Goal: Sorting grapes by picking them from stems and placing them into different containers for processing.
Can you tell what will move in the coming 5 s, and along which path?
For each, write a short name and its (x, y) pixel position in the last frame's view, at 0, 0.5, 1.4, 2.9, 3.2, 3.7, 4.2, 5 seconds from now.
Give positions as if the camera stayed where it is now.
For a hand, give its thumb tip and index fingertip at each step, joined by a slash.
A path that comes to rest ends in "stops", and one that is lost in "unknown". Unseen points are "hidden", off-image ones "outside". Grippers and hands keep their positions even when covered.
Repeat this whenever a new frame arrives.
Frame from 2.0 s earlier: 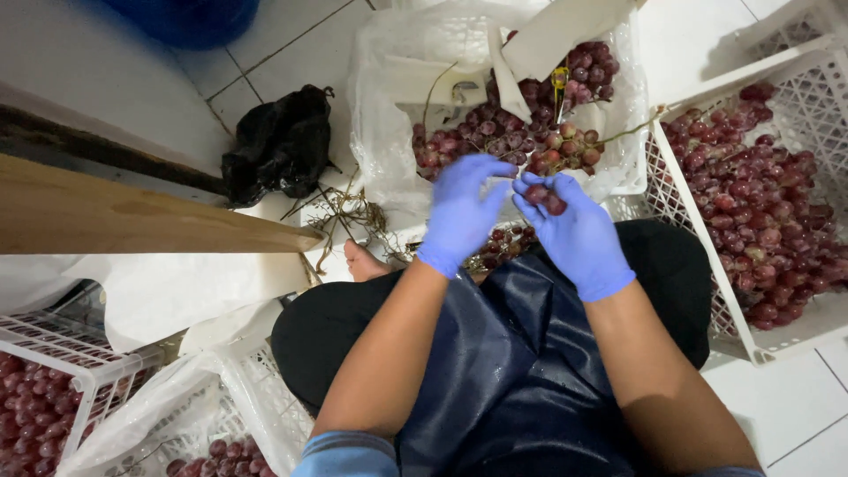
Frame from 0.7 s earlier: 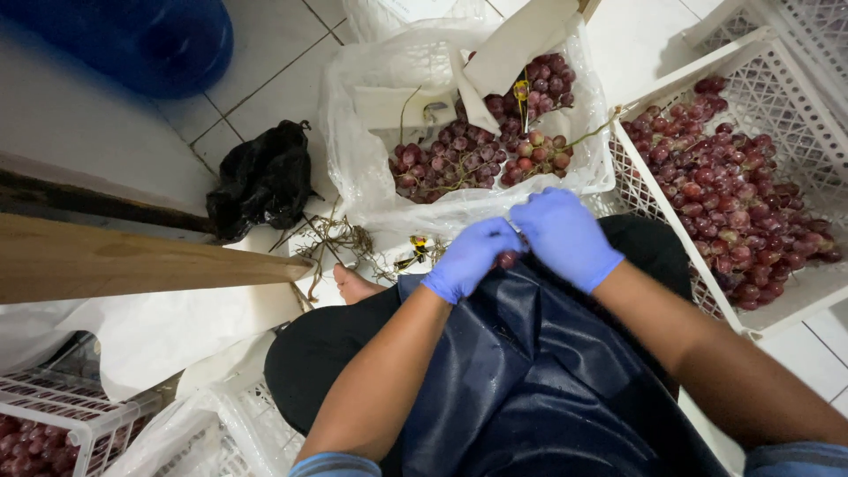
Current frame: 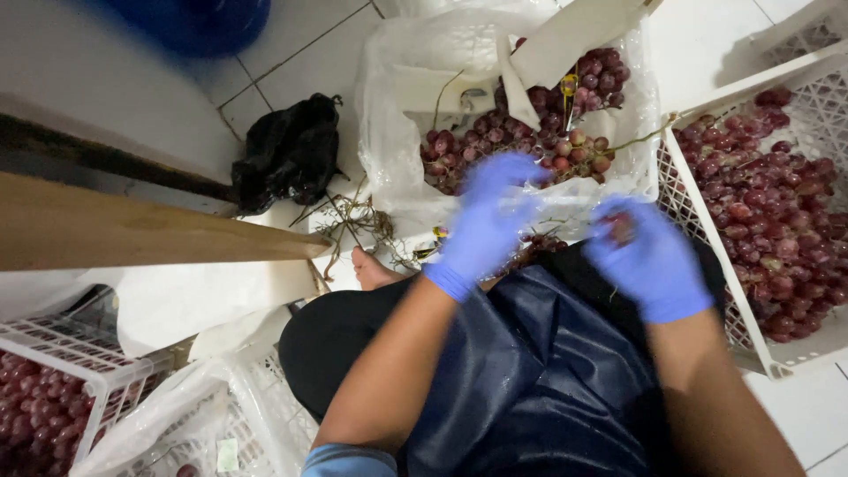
red grape bunch with long stem: (443, 156) (442, 154) (421, 176) (537, 256) (530, 247) (562, 273) (531, 259) (512, 243)
left hand: (530, 200)/(532, 176) (435, 179)/(439, 171) (410, 127)/(415, 137) (548, 240)/(537, 239) (544, 221)/(535, 225) (565, 264)/(551, 269) (535, 220)/(540, 229) (518, 189)/(520, 199)
right hand: (636, 202)/(629, 204) (638, 154)/(646, 147) (490, 150)/(481, 142) (553, 218)/(554, 214) (538, 237)/(551, 225) (574, 270)/(568, 270) (713, 195)/(701, 195) (519, 243)/(531, 213)

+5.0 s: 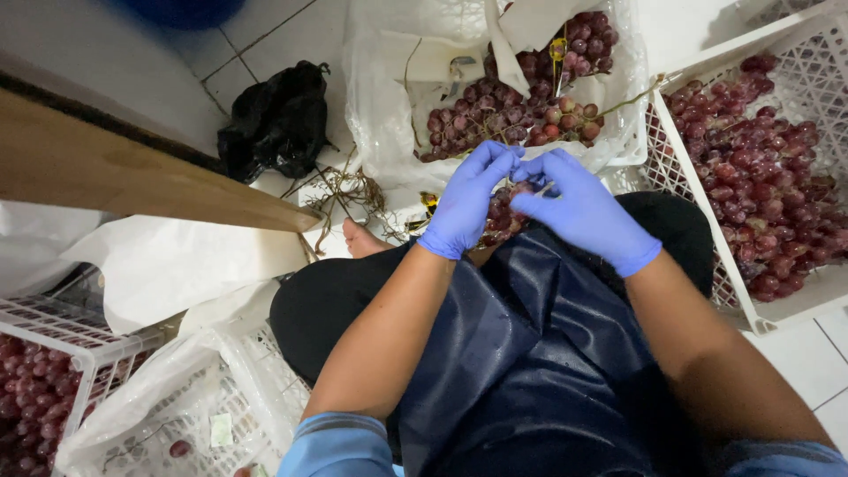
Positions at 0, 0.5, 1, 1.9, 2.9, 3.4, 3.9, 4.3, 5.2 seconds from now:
red grape bunch with long stem: (505, 208) (515, 210) (516, 214) (511, 226) (529, 216) (524, 233) (530, 233) (527, 216) (510, 212)
left hand: (511, 151)/(513, 162) (526, 185)/(527, 186) (528, 190)/(527, 191) (525, 187)/(530, 191) (526, 217)/(517, 200) (531, 229)/(526, 226) (538, 219)/(540, 221) (526, 202)/(530, 199) (520, 182)/(524, 185)
right hand: (512, 206)/(524, 177) (543, 181)/(544, 181) (576, 170)/(563, 162) (575, 175)/(562, 172) (538, 220)/(542, 213) (544, 230)/(541, 222) (691, 163)/(681, 162) (734, 118)/(726, 104) (636, 169)/(631, 168)

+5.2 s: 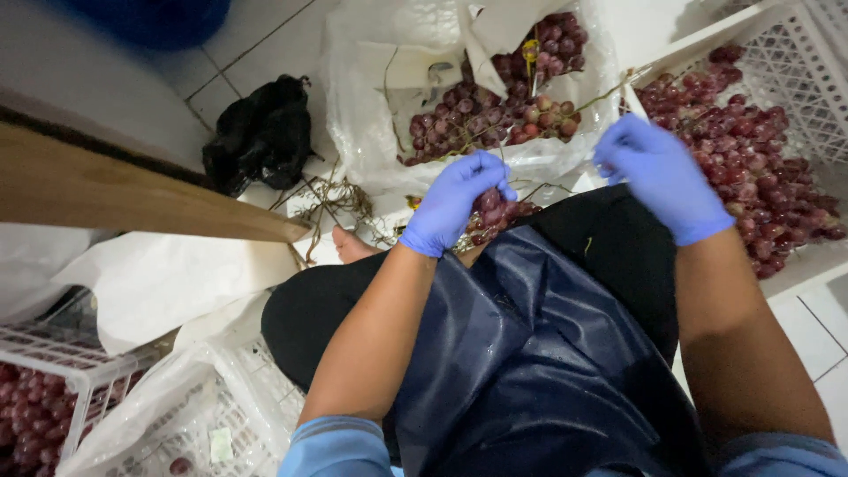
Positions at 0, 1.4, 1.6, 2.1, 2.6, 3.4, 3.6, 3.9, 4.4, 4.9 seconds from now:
red grape bunch with long stem: (492, 204) (498, 194) (510, 224) (473, 162) (535, 163) hidden hidden hidden hidden hidden
red grape bunch: (489, 127) (489, 127) (489, 127) (489, 127) (489, 127) (475, 124) (464, 120) (466, 130) (486, 125) (507, 152)
left hand: (499, 174)/(503, 176) (519, 176)/(518, 183) (520, 202)/(527, 210) (469, 133)/(480, 136) (536, 172)/(536, 127) (446, 143)/(445, 146) (447, 138)/(448, 143) (448, 134)/(453, 153) (444, 128)/(441, 135) (508, 141)/(510, 123)
right hand: (609, 155)/(604, 154) (512, 164)/(522, 166) (566, 134)/(545, 140) (497, 164)/(494, 144) (562, 132)/(535, 133) (479, 129)/(476, 125) (467, 141)/(471, 133) (462, 140)/(469, 136) (512, 105)/(511, 108) (527, 113)/(526, 114)

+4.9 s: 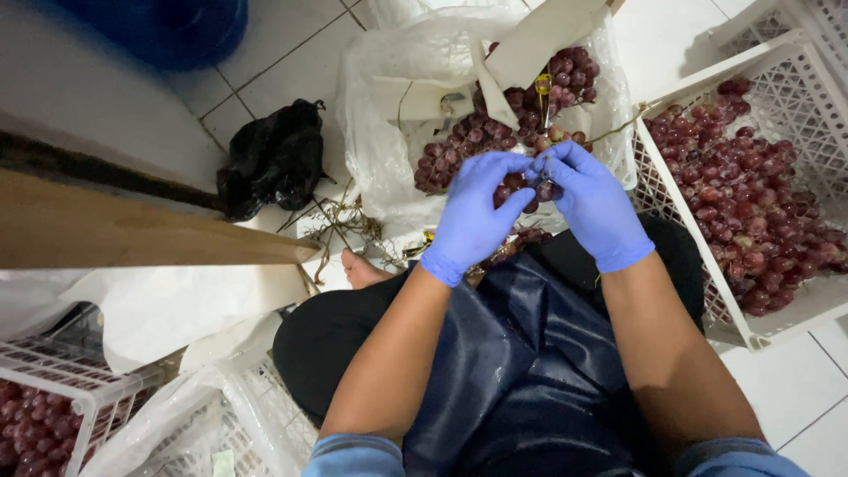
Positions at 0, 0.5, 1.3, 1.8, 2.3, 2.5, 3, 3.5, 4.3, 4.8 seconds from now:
red grape bunch: (522, 189) (525, 218) (505, 263) (512, 252) (515, 253) (514, 245) (533, 302) (508, 229) (531, 254) (537, 257)
left hand: (527, 187)/(529, 168) (530, 214)/(526, 209) (518, 224)/(516, 233) (513, 212)/(521, 218) (523, 225)/(532, 221) (524, 232)/(528, 233) (562, 289)/(566, 290) (493, 184)/(512, 208) (529, 228)/(542, 231) (538, 259)/(535, 253)
right hand: (546, 158)/(544, 159) (528, 221)/(541, 201) (579, 206)/(577, 203) (618, 217)/(605, 199) (539, 229)/(540, 220) (544, 228)/(551, 222) (575, 261)/(583, 273) (548, 253)/(540, 238) (538, 256)/(541, 243) (547, 262)/(551, 251)

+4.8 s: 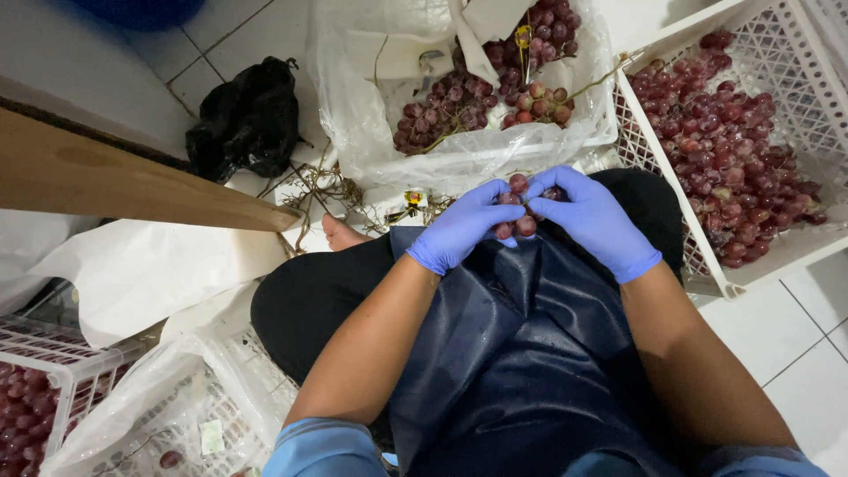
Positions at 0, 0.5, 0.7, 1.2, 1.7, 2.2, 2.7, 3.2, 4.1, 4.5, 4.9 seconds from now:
red grape bunch: (521, 211) (528, 223) (534, 222) (526, 222) (528, 248) (525, 220) (524, 208) (536, 210) (534, 206) (535, 221) (523, 205)
left hand: (521, 208)/(518, 203) (529, 222)/(531, 208) (530, 226)/(535, 209) (527, 217)/(530, 209) (537, 234)/(537, 236) (516, 210)/(537, 181) (536, 216)/(524, 190) (523, 200)/(513, 202) (524, 199)/(526, 200) (532, 213)/(530, 214) (525, 203)/(523, 205)
right hand: (529, 210)/(533, 200) (551, 186)/(545, 180) (620, 156)/(621, 157) (566, 207)/(572, 175) (583, 209)/(583, 212) (605, 202)/(602, 174) (542, 209)/(547, 202) (536, 218)/(526, 197) (545, 228)/(540, 197) (554, 210)/(551, 200) (603, 175)/(582, 169)

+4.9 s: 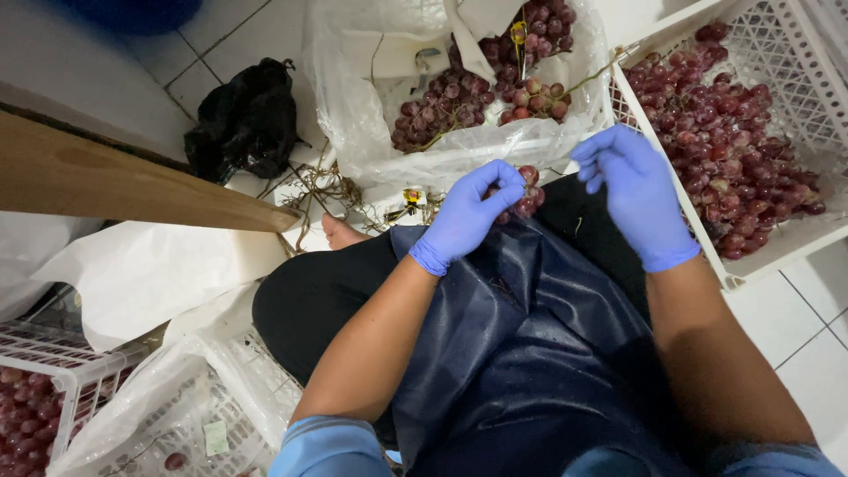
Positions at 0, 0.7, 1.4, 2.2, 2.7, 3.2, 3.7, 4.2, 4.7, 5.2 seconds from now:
red grape bunch: (521, 195) (531, 225) (522, 203) (509, 219) (499, 181) (548, 169) hidden hidden hidden hidden
left hand: (522, 193)/(520, 195) (541, 213)/(533, 216) (513, 191)/(535, 185) (516, 211)/(520, 216) (499, 154)/(511, 163) (536, 141)/(545, 100) (415, 139)/(421, 145) (417, 65)/(425, 95) (387, 39)/(397, 66) (396, 48)/(407, 77)
right hand: (600, 164)/(579, 158) (538, 233)/(549, 230) (804, 196)/(805, 188) (521, 196)/(527, 205) (548, 171)/(533, 169) (574, 140)/(552, 146) (690, 108)/(689, 104) (462, 87)/(446, 61) (461, 105)/(443, 97) (431, 105)/(418, 95)

